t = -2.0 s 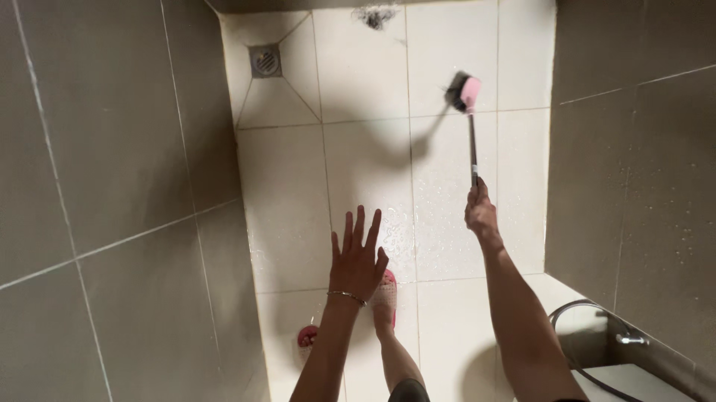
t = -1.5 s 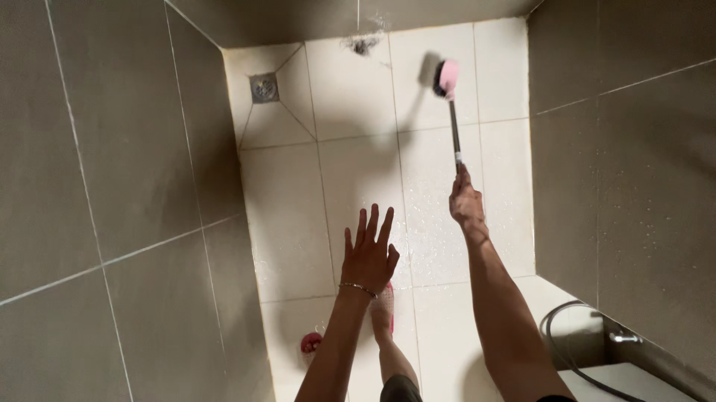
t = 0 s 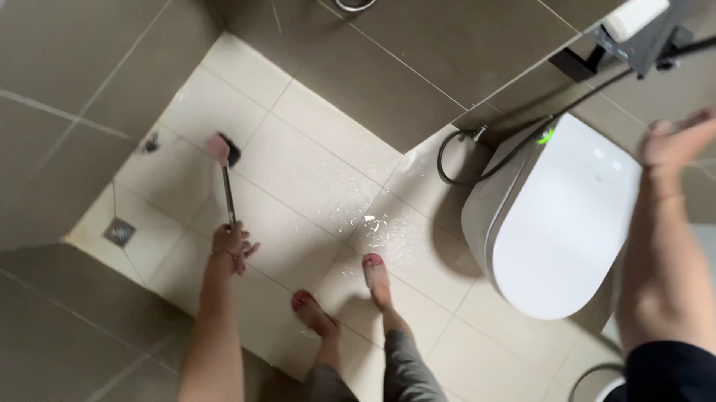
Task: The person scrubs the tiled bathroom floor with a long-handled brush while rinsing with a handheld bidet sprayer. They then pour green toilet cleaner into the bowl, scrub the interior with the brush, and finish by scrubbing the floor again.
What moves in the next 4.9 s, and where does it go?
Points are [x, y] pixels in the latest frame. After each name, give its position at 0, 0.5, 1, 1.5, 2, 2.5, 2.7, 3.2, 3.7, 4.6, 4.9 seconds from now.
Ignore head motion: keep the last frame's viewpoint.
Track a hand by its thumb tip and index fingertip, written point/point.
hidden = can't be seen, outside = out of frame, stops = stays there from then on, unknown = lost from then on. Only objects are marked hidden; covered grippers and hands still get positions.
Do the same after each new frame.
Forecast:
long-handled pink scrub brush: [228, 195] [210, 224] [153, 253] [131, 251] [231, 253] [240, 249] [243, 247] [237, 249] [235, 250] [232, 249] [229, 250]
black handheld bidet sprayer: hidden hidden hidden [398, 236] [302, 220] [291, 216] [287, 215] [285, 215] [283, 214] [276, 209] [277, 209]
left hand: [242, 223]/[246, 230] [210, 265]/[215, 265] [146, 292]/[164, 293] [125, 303]/[131, 300] [214, 294]/[218, 301] [226, 289]/[235, 304] [228, 287]/[236, 303] [225, 287]/[235, 304] [224, 289]/[233, 306] [218, 289]/[228, 309] [216, 292]/[226, 307]

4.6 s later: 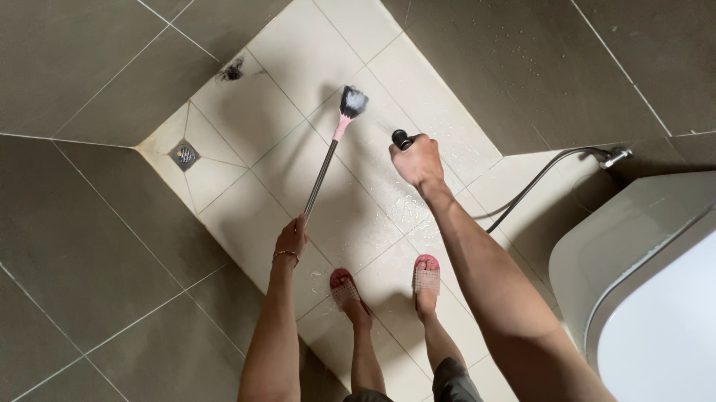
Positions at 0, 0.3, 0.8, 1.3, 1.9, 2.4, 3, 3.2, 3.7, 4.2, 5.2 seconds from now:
long-handled pink scrub brush: [321, 175] [317, 176] [304, 172] [300, 171] [294, 170] [295, 169] [305, 161] [306, 161] [311, 161] [309, 157] [289, 177]
black handheld bidet sprayer: [403, 141] [403, 141] [403, 139] [416, 143] [424, 146] [430, 147] [438, 146] [439, 145] [439, 145] [438, 146] [447, 148]
left hand: [301, 214]/[304, 237] [298, 216]/[301, 234] [281, 215]/[277, 227] [279, 208]/[273, 207] [267, 217]/[266, 199] [268, 220]/[268, 195] [291, 195]/[287, 204] [288, 195]/[289, 210] [289, 195]/[288, 211] [287, 193]/[287, 210] [275, 218]/[260, 245]
right hand: [396, 149]/[403, 163] [397, 149]/[405, 163] [398, 147]/[407, 161] [409, 151]/[417, 164] [418, 153]/[426, 166] [422, 155]/[431, 167] [429, 152]/[436, 165] [430, 152]/[437, 166] [431, 151]/[439, 166] [430, 153]/[439, 167] [437, 155]/[445, 167]

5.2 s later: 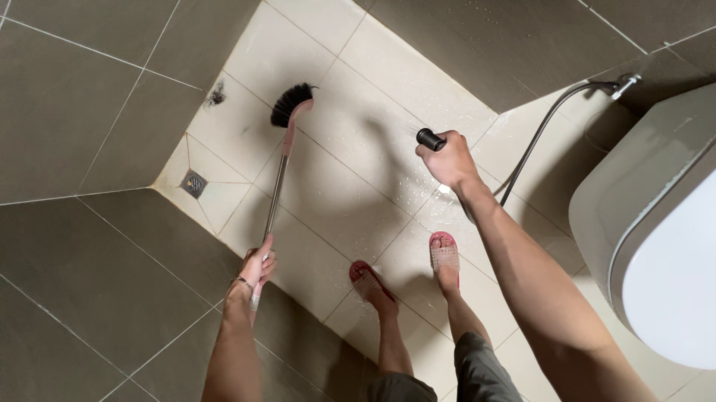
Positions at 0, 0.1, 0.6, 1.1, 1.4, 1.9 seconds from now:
long-handled pink scrub brush: [277, 190] [278, 190] [291, 190] [285, 237] [283, 275] [293, 304]
black handheld bidet sprayer: [431, 141] [431, 140] [441, 138] [412, 212] [376, 274] [366, 289]
left hand: [270, 233]/[260, 262] [269, 232]/[260, 263] [287, 229]/[289, 237] [294, 256]/[299, 261] [299, 288]/[298, 289] [307, 312]/[308, 316]
right hand: [421, 150]/[432, 160] [420, 150]/[431, 160] [428, 148]/[436, 158] [400, 216]/[408, 219] [370, 278]/[377, 276] [365, 296]/[375, 293]

